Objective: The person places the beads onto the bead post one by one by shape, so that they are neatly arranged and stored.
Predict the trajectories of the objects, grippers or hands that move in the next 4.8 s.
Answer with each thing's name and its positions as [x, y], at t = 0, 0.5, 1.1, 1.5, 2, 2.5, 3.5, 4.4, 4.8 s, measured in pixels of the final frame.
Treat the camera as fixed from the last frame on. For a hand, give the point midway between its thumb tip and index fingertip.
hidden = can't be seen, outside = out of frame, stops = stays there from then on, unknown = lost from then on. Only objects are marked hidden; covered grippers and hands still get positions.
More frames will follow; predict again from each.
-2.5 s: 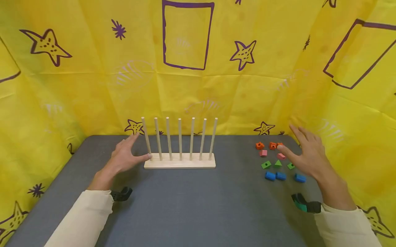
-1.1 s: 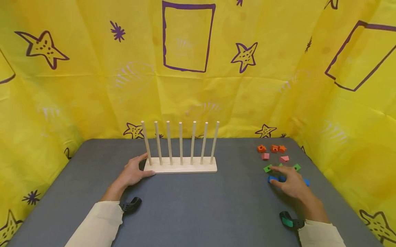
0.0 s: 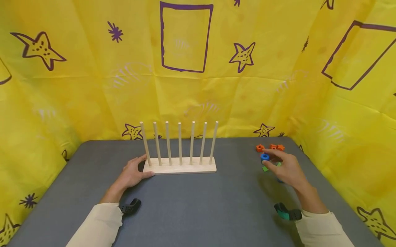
blue cylindrical bead: [265, 158] [254, 140] [220, 122] [196, 115] [158, 111] [143, 112] [142, 122] [148, 144] [150, 153]
right hand: [263, 159] [251, 141] [216, 121] [192, 114] [152, 108] [136, 109] [135, 116] [141, 142] [143, 151]

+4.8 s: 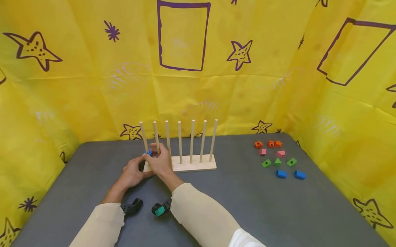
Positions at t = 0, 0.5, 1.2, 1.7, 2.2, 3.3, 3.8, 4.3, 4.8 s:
blue cylindrical bead: [150, 153] [150, 159] [149, 162] stops
blue cylindrical bead: [282, 174] [282, 174] [282, 174] [282, 174] [282, 174] [282, 174] [282, 174] [284, 172] [280, 163]
right hand: [143, 151] [144, 156] [153, 152] [174, 143] [229, 139] [277, 157] [276, 166] [277, 170] [276, 162]

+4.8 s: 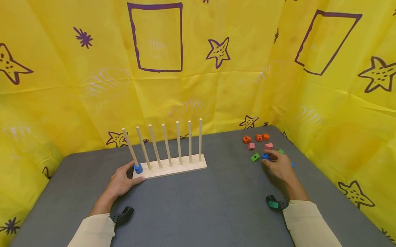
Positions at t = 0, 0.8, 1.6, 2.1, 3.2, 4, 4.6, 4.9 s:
blue cylindrical bead: [265, 157] [250, 141] [226, 126] [198, 119] [127, 117] [122, 126] [124, 130] [127, 134]
right hand: [263, 156] [247, 141] [224, 126] [194, 119] [121, 116] [115, 124] [117, 125] [119, 131]

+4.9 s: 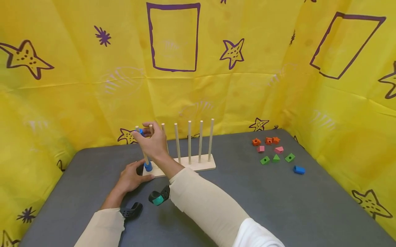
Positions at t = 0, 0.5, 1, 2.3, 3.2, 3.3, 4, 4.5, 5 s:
blue cylindrical bead: [140, 132] [144, 145] [146, 153] [147, 161] stops
right hand: [133, 129] [136, 142] [139, 151] [150, 153] [219, 137] [229, 137] [283, 139] [296, 145] [299, 154]

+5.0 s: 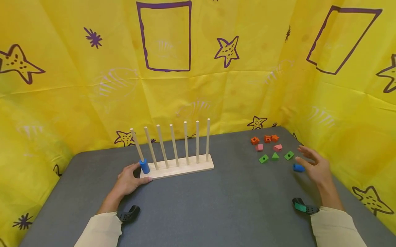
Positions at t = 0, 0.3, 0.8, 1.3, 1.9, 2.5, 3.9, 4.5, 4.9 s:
blue cylindrical bead: [298, 167] [298, 167] [298, 166] [298, 163] [296, 156] [291, 145] [233, 123] [178, 119] [154, 119]
right hand: [298, 152] [296, 157] [292, 164] [295, 159] [296, 153] [289, 143] [232, 120] [175, 117] [149, 117]

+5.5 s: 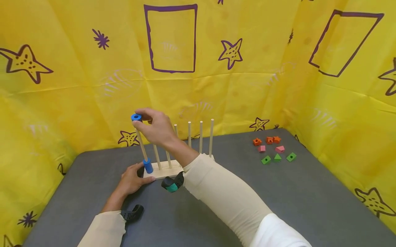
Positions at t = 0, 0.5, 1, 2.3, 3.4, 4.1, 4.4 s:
blue cylindrical bead: [137, 119] [135, 124] [137, 130] [144, 154] [145, 158] stops
right hand: [130, 117] [128, 121] [131, 124] [140, 148] [145, 151] [165, 146] [187, 141]

